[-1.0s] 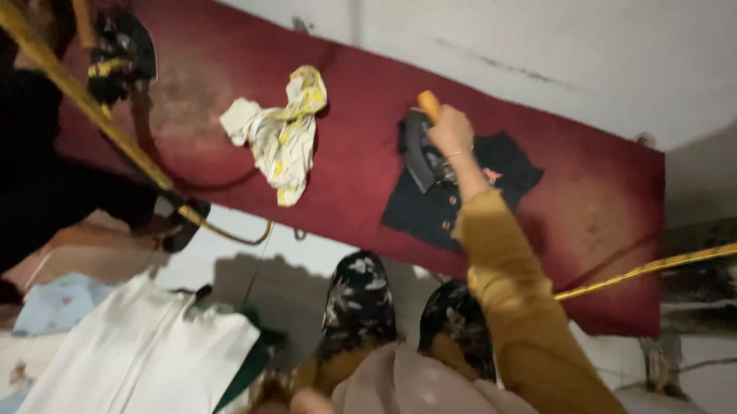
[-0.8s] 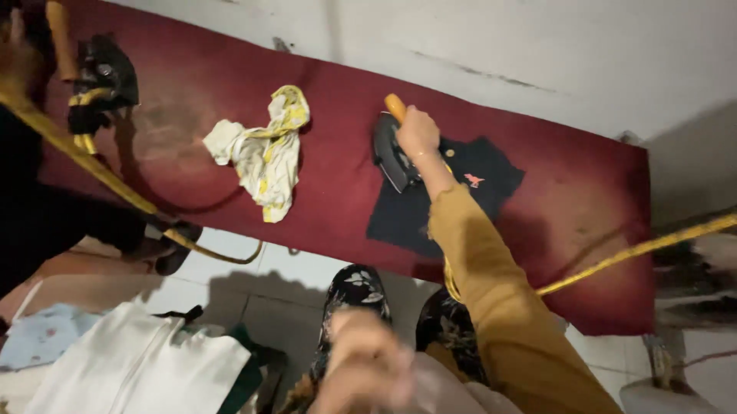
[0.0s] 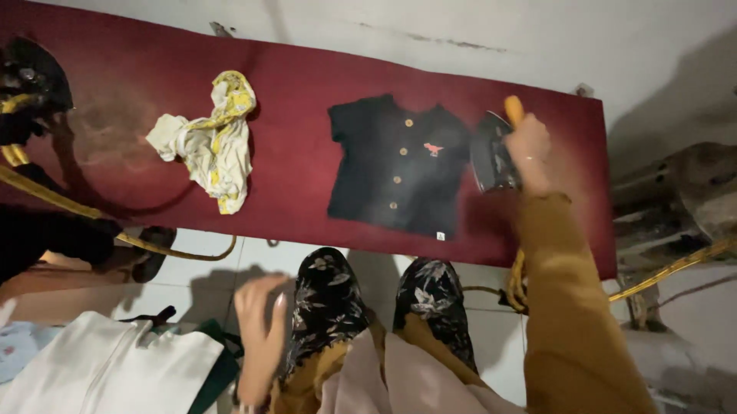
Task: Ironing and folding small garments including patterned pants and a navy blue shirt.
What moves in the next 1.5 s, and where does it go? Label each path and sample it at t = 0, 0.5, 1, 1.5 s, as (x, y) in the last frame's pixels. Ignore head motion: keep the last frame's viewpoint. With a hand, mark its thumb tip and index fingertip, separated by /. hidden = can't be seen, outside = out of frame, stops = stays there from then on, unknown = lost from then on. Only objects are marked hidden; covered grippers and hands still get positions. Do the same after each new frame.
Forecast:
black iron with orange handle: (496, 149) (551, 196) (563, 205) (563, 205)
small navy blue buttoned shirt: (400, 168) (400, 168) (421, 148) (458, 131)
left hand: (281, 294)/(282, 279) (336, 131)/(338, 115) (351, 87)/(348, 81) (340, 127)/(340, 116)
right hand: (511, 130)/(523, 122) (547, 163)/(586, 134) (496, 119)/(501, 116) (541, 167)/(541, 159)

